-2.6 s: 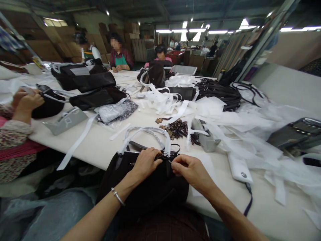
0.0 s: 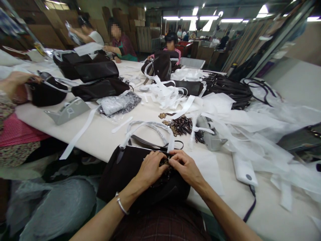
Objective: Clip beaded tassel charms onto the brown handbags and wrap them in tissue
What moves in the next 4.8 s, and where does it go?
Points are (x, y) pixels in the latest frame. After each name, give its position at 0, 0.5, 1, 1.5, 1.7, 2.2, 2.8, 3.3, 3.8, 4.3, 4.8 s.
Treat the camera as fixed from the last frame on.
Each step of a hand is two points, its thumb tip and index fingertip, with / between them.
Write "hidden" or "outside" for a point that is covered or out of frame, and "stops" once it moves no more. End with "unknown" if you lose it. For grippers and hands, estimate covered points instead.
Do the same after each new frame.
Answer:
left hand: (167, 165)/(166, 159) (163, 162)/(167, 161) (164, 162)/(168, 162) (169, 159)/(167, 162) (169, 160)/(167, 162) (162, 157)/(163, 160) (154, 152)/(154, 155) (168, 156)/(172, 156) (168, 152)/(169, 154) (166, 156)/(166, 158) (166, 154)/(167, 158)
right hand: (171, 160)/(171, 165) (172, 163)/(172, 168) (172, 162)/(171, 167) (171, 162)/(168, 165) (172, 162)/(168, 165) (172, 163)/(169, 160) (170, 161)/(168, 153) (167, 157)/(164, 158) (178, 153)/(177, 159) (174, 156)/(171, 156) (173, 154)/(170, 154)

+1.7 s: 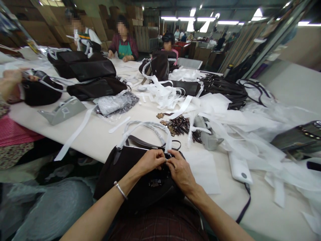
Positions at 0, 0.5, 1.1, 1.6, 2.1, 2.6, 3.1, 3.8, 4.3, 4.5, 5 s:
left hand: (166, 160)/(165, 162) (160, 157)/(161, 160) (151, 152)/(152, 155) (166, 156)/(170, 155) (166, 152)/(166, 154) (163, 155)/(164, 158) (163, 154)/(164, 157) (163, 155)/(164, 160) (166, 156)/(166, 159) stops
right hand: (169, 162)/(165, 165) (170, 163)/(166, 160) (167, 161)/(165, 153) (165, 157)/(162, 158) (176, 153)/(174, 158) (171, 156)/(169, 155) (171, 153)/(168, 154) (171, 150)/(169, 155) (173, 156)/(168, 154) stops

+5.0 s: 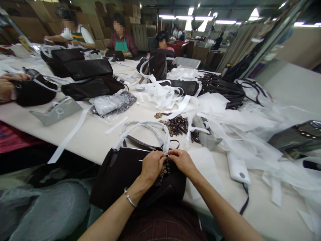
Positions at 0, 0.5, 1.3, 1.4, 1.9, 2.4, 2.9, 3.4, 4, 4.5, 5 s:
left hand: (165, 157)/(165, 159) (162, 157)/(164, 156) (166, 153)/(168, 152) (168, 153)/(170, 153) (167, 154)/(170, 154) (162, 153)/(166, 149) (163, 153)/(169, 147) (162, 154)/(169, 148) (162, 157)/(169, 147) (165, 154)/(170, 149) (173, 154)/(174, 157)
right hand: (172, 156)/(167, 154) (172, 156)/(167, 155) (176, 154)/(174, 154) (176, 154)/(174, 154) (176, 157)/(172, 152) (176, 158)/(171, 150) (171, 154)/(168, 149) (172, 153)/(167, 151) (171, 153)/(169, 153) (175, 152)/(173, 154) (176, 159)/(176, 160)

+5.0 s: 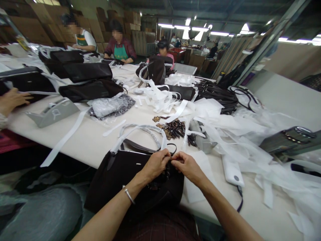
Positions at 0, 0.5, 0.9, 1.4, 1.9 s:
right hand: (173, 162)/(173, 163) (185, 167)/(183, 169) (177, 154)/(177, 150) (172, 155)/(172, 155) (170, 158)/(170, 158)

